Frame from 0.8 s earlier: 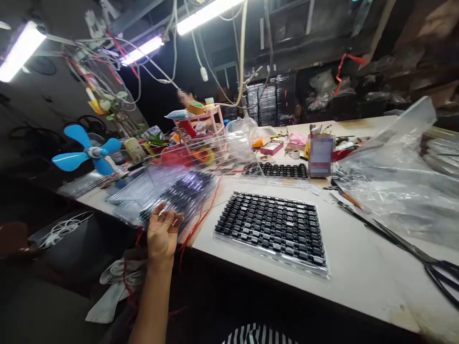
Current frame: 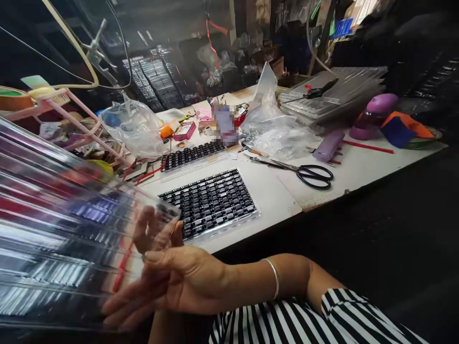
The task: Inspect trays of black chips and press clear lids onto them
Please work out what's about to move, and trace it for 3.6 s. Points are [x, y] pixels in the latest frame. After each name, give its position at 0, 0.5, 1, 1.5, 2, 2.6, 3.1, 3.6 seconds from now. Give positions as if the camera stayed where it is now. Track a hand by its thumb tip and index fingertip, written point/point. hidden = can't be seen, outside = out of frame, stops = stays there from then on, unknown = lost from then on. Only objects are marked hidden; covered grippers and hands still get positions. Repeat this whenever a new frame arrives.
tray of black chips: [208, 204] [208, 204] [208, 204] [208, 204] [220, 249] [193, 216] [212, 219] [206, 220]
clear ribbed plastic lid: [68, 225] [196, 208] [204, 206] [202, 207] [219, 245] [194, 217] [212, 217] [206, 219]
left hand: [182, 222]/[165, 212] [116, 241]/[121, 235] [157, 218]/[156, 211] [172, 215]/[161, 207] [147, 290]/[157, 262] [118, 237]/[130, 234] [172, 221]/[165, 209] [163, 232]/[164, 219]
right hand: [151, 251]/[139, 281] [230, 186]/[235, 173] [242, 181]/[247, 170] [242, 185]/[235, 180] [277, 215]/[251, 203] [252, 177]/[251, 182] [238, 192]/[237, 180] [237, 198]/[237, 184]

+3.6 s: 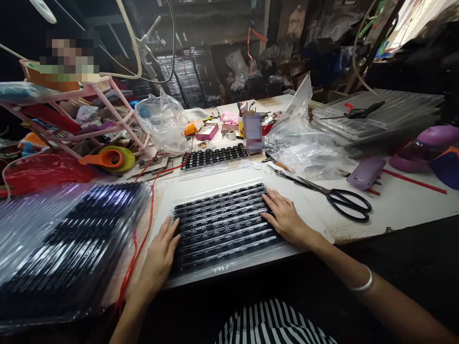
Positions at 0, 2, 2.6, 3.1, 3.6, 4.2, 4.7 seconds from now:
clear ribbed plastic lid: [224, 227] [68, 236] stops
left hand: [179, 235]/[180, 219] [95, 275]/[98, 258] [207, 223]/[210, 226] [173, 205]/[175, 208] [172, 202]/[175, 202] [179, 200]/[182, 201] [217, 216]/[218, 216]
right hand: [261, 212]/[260, 195] [286, 208]/[281, 202] [286, 208]/[281, 203] [287, 209]/[281, 204] [250, 188]/[247, 190] [244, 187]/[244, 191] [229, 212]/[231, 214]

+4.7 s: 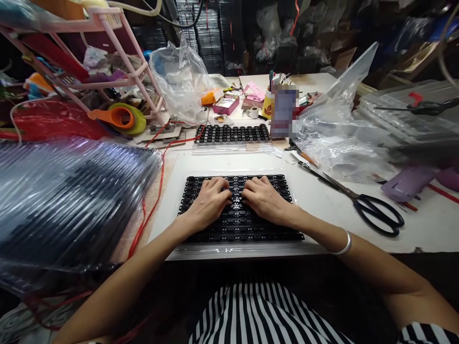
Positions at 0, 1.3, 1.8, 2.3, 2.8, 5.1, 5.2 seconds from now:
clear ribbed plastic lid: [72, 198] [72, 198] [72, 198] [156, 181] [200, 173] hidden [66, 173]
left hand: [230, 199]/[231, 200] [154, 214]/[156, 209] unknown
right hand: [244, 197]/[245, 200] [272, 180]/[270, 183] [319, 207]/[313, 208] [317, 209]/[310, 207] [303, 184]/[287, 173] [208, 197]/[211, 197] [210, 197]/[211, 198]

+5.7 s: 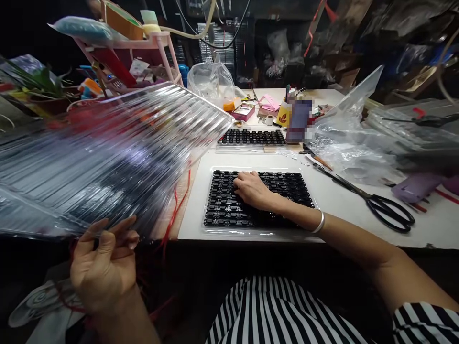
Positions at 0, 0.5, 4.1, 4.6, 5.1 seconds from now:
clear ribbed plastic lid: [129, 153] [127, 161] hidden hidden [199, 134]

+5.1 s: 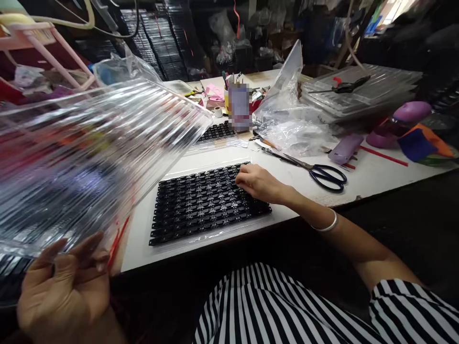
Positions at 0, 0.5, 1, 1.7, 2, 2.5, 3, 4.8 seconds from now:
tray of black chips: [208, 203] [208, 203] [208, 203] [208, 203] [208, 203] [208, 203] [208, 203] [200, 218]
clear ribbed plastic lid: [100, 153] [67, 167] [199, 194] [211, 200] [212, 200] [208, 199] [209, 204] [201, 215]
left hand: [81, 248]/[65, 241] [61, 257]/[51, 251] [130, 235]/[131, 231] [143, 219]/[151, 225] [145, 221]/[150, 232] [184, 202]/[174, 186] [190, 205]/[180, 186] [131, 229]/[132, 200]
right hand: [238, 184]/[238, 187] [235, 185]/[236, 187] [255, 172]/[251, 161] [251, 174]/[248, 164] [254, 174]/[252, 166] [229, 213]/[223, 184] [221, 193]/[222, 169] [271, 181]/[263, 178]

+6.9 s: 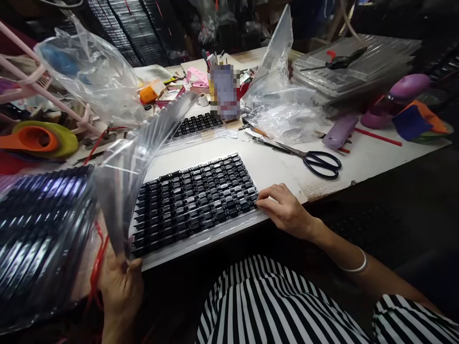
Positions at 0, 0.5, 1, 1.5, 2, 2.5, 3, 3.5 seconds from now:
clear ribbed plastic lid: [136, 167] [148, 162] [140, 152] [158, 162] [142, 155] [153, 163] [140, 155] [141, 157]
left hand: [138, 253]/[132, 232] [137, 253]/[127, 231] [133, 260]/[122, 234] [137, 258]/[120, 231] stops
right hand: [263, 204]/[257, 208] [264, 212]/[251, 210] [234, 242]/[227, 208] [239, 216]/[223, 208] [234, 220]/[226, 209] [229, 238]/[221, 221] [204, 256]/[194, 228] [213, 243]/[203, 217]

